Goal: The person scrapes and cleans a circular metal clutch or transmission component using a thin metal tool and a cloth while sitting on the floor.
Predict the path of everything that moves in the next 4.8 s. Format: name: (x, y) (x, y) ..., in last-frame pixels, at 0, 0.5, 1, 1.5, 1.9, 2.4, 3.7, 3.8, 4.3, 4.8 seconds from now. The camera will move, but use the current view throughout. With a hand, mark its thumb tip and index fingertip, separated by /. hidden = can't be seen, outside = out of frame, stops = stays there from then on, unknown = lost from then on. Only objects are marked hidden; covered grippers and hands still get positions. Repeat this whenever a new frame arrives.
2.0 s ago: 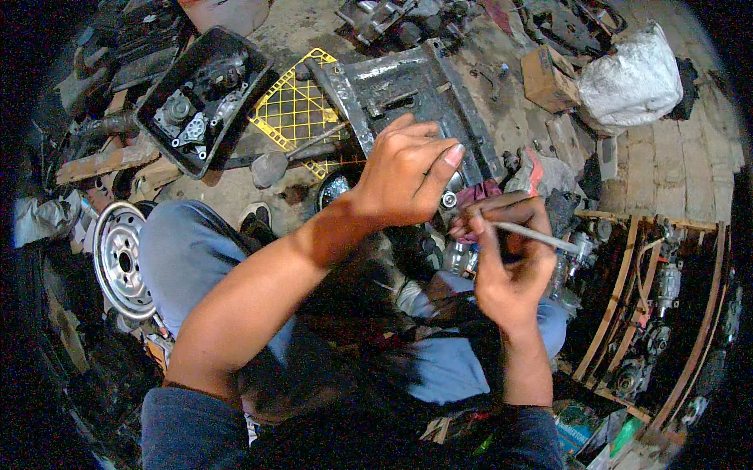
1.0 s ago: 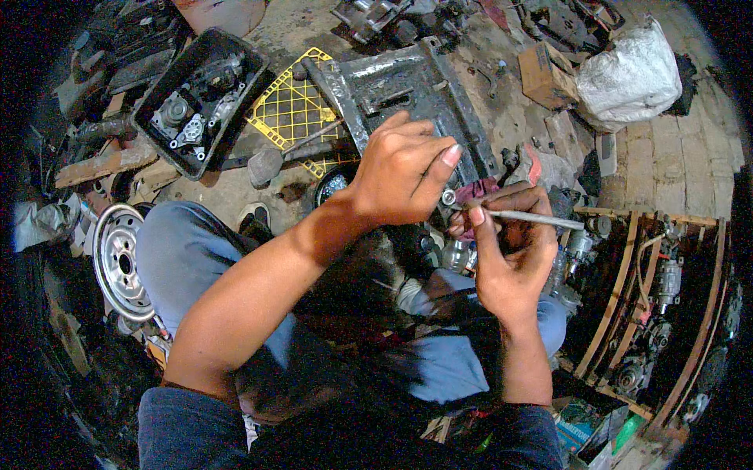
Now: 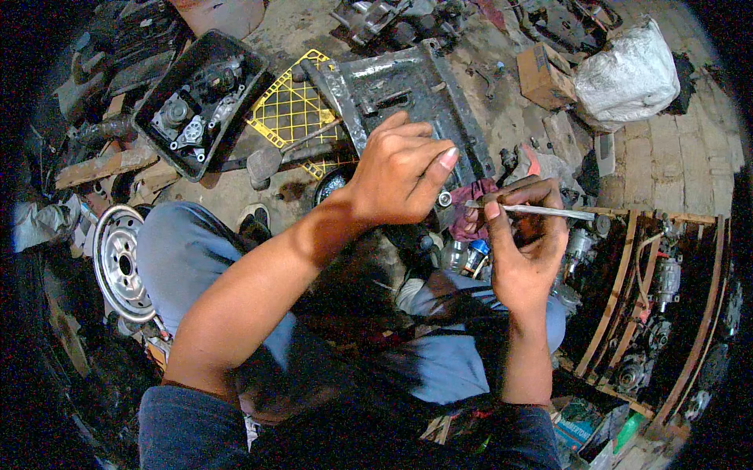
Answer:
thin metal scraper tool: (532, 210) (520, 210) (528, 218) (524, 212) (523, 206) (528, 209) (529, 219) (518, 225) (509, 223) (507, 216)
left hand: (451, 161)/(448, 156) (451, 158)/(446, 156) (452, 159)/(444, 162) (451, 156)/(444, 159) (451, 155)/(444, 155) (445, 141)/(442, 159) (431, 248)/(448, 167) (428, 254)/(451, 168) (437, 247)/(451, 177) (434, 226)/(445, 178)
right hand: (491, 200)/(506, 199) (467, 207)/(480, 206) (485, 203)/(501, 206) (474, 200)/(488, 201) (493, 191)/(496, 192) (490, 194)/(500, 186) (484, 208)/(504, 200) (476, 210)/(489, 203) (469, 211)/(479, 209) (469, 205)/(475, 206)

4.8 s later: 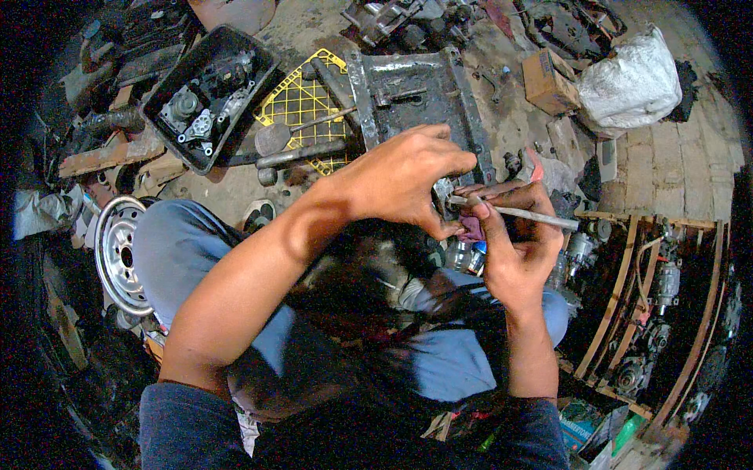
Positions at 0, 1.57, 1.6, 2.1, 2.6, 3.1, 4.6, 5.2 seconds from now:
thin metal scraper tool: (516, 213) (502, 196) (502, 196) (497, 199) (490, 195) (506, 190) (492, 189) (498, 175)
circular metal transmission component: (442, 195) (418, 191) (419, 191) (415, 188) (414, 186) (415, 179) (413, 180) (419, 184)
left hand: (445, 223)/(457, 176) (419, 223)/(426, 140) (418, 223)/(426, 141) (414, 223)/(432, 137) (408, 225)/(436, 141) (410, 218)/(435, 131) (405, 216)/(436, 136) (409, 220)/(441, 142)
right hand: (480, 202)/(487, 203) (460, 188)/(467, 193) (460, 188)/(466, 193) (458, 190)/(462, 192) (448, 197)/(456, 197) (465, 176)/(476, 185) (449, 180)/(451, 183) (450, 176)/(459, 185)

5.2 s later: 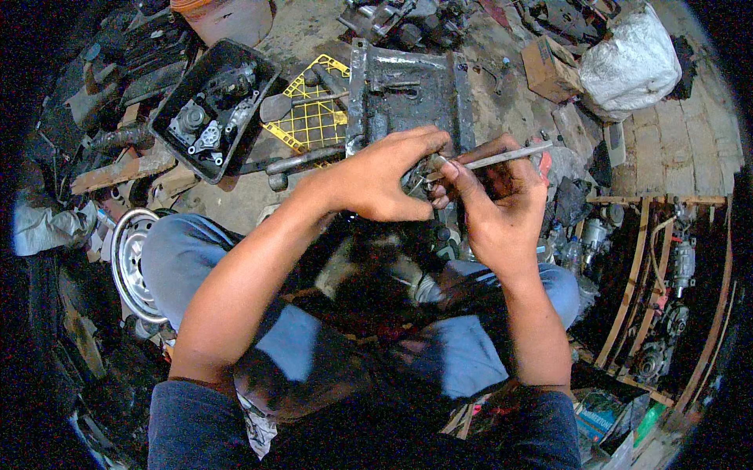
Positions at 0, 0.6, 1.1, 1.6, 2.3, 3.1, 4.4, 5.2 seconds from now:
thin metal scraper tool: (494, 159) (495, 167) (491, 173) (501, 158) (502, 165) (536, 151) (472, 209) (467, 230)
circular metal transmission component: (421, 176) (417, 174) (418, 173) (418, 172) (421, 175) (407, 182) (394, 183) (400, 177)
left hand: (414, 211)/(440, 133) (415, 211)/(438, 129) (422, 214)/(439, 132) (416, 210)/(439, 128) (416, 210)/(438, 130) (409, 214)/(440, 152) (391, 216)/(419, 155) (392, 209)/(419, 154)
right hand: (447, 163)/(457, 171) (445, 164)/(456, 171) (443, 180)/(450, 180) (453, 156)/(472, 168) (449, 162)/(459, 171) (483, 139)/(496, 148) (448, 198)/(448, 185) (446, 220)/(442, 212)

